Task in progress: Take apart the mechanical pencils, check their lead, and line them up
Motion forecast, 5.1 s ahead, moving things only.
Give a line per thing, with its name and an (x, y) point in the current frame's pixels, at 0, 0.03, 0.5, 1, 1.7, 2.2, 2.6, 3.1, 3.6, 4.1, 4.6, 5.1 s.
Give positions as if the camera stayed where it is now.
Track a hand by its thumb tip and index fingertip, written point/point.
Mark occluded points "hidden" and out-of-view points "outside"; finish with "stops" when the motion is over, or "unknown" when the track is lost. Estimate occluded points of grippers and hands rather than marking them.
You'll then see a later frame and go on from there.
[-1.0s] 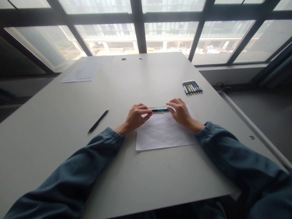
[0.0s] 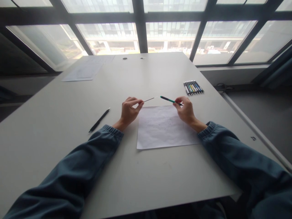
green and black mechanical pencil: (172, 101) (172, 101) (171, 102) (165, 108) (164, 108) (163, 108) (163, 109) (163, 108) (163, 108) (163, 108) stops
thin pencil lead insert: (148, 100) (148, 100) (151, 102) (152, 109) hidden hidden hidden hidden hidden hidden hidden hidden
left hand: (144, 103)/(144, 104) (144, 103)/(144, 104) (146, 104)/(146, 105) (150, 109)/(150, 111) (152, 109)/(151, 109) (152, 110)/(150, 108) (152, 109)/(150, 110) (153, 110)/(151, 109) (153, 110)/(153, 107) stops
right hand: (174, 104)/(175, 103) (174, 104)/(175, 103) (174, 104)/(175, 104) (169, 108)/(169, 108) (168, 109)/(167, 110) (168, 109)/(167, 109) (167, 109)/(166, 110) (168, 109)/(167, 110) (168, 109)/(167, 110) (168, 109)/(167, 109) (167, 111)/(166, 111) (167, 110)/(165, 112)

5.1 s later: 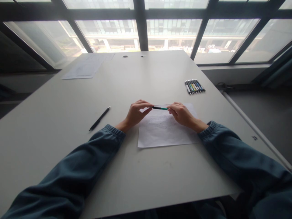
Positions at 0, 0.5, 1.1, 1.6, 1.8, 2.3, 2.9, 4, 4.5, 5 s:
left hand: (153, 109)/(154, 106) (148, 103)/(147, 113) (152, 107)/(148, 113) (154, 111)/(153, 107) (155, 111)/(152, 107) (151, 107)/(147, 116) (155, 111)/(152, 110) (152, 108)/(149, 113) (154, 110)/(151, 109) (152, 107)/(149, 114)

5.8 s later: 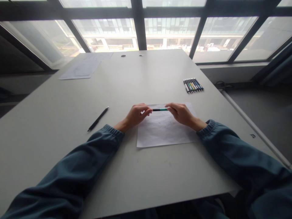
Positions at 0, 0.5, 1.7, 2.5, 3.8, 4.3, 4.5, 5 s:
green and black mechanical pencil: (162, 109) (171, 105) (180, 108) (172, 114) (170, 115) (169, 115) (169, 116) (171, 111)
white sheet of paper: (166, 125) (166, 125) (166, 125) (170, 128) stops
left hand: (152, 110)/(150, 115) (153, 113)/(153, 118) (150, 110)/(152, 108) (154, 118)/(158, 114) (154, 118)/(157, 113) (154, 117)/(157, 113) (154, 118)/(157, 113) (153, 110)/(157, 107)
right hand: (168, 109)/(165, 110) (180, 94)/(176, 100) (181, 95)/(177, 98) (160, 118)/(160, 117) (160, 122)/(163, 122) (160, 123)/(163, 123) (161, 122)/(164, 122) (164, 110)/(162, 111)

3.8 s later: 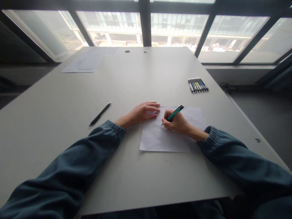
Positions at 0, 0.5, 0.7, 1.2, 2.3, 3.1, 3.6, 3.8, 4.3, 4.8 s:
green and black mechanical pencil: (173, 115) (172, 114) (173, 115) (175, 111) (161, 101) (162, 104) (186, 88) (188, 88) (187, 88) (188, 86)
left hand: (157, 116)/(160, 112) (157, 116)/(160, 112) (157, 116)/(160, 112) (157, 109)/(160, 106) (150, 99)/(149, 99) (151, 101)/(150, 100) (150, 99)/(149, 93) (146, 96)/(149, 99) (146, 96)/(150, 103) (147, 97)/(150, 104)
right hand: (163, 121)/(166, 122) (163, 122)/(166, 122) (164, 121)/(167, 122) (168, 110)/(166, 110) (172, 104)/(170, 104) (175, 109)/(176, 113) (192, 95)/(191, 98) (194, 94)/(193, 96) (191, 94)/(191, 96) (191, 93)/(191, 93)

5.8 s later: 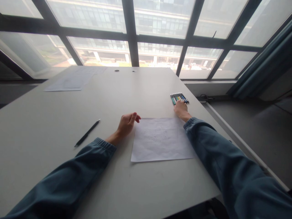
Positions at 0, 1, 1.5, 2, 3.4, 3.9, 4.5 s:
black mechanical pencil: (88, 133) (88, 133) (88, 133) (88, 133) (88, 133) (89, 127) (130, 110)
left hand: (136, 113)/(140, 120) (137, 113)/(140, 121) (139, 115)/(141, 122) (142, 117)/(143, 121) (116, 118)/(114, 114) (104, 124)/(100, 122) (128, 102)/(126, 103)
right hand: (176, 106)/(177, 105) (176, 105)/(177, 106) (175, 106)/(177, 106) (163, 123)/(161, 120) (155, 126)/(150, 127) (155, 126)/(151, 126) (154, 121)/(154, 118)

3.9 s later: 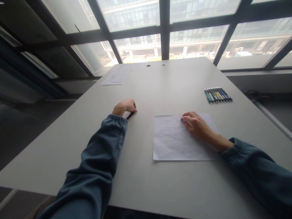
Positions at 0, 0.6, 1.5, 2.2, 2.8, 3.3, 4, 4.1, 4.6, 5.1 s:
black mechanical pencil: (130, 114) (178, 102) (195, 108) (198, 107) stops
left hand: (138, 113)/(135, 111) (161, 94)/(159, 95) (172, 111)/(170, 109) (170, 111)/(169, 107) (170, 110)/(170, 108) (171, 111)/(170, 109) (171, 111)/(170, 110) stops
right hand: (185, 122)/(180, 122) (186, 117)/(185, 113) (197, 111)/(198, 109) (197, 110)/(198, 109) stops

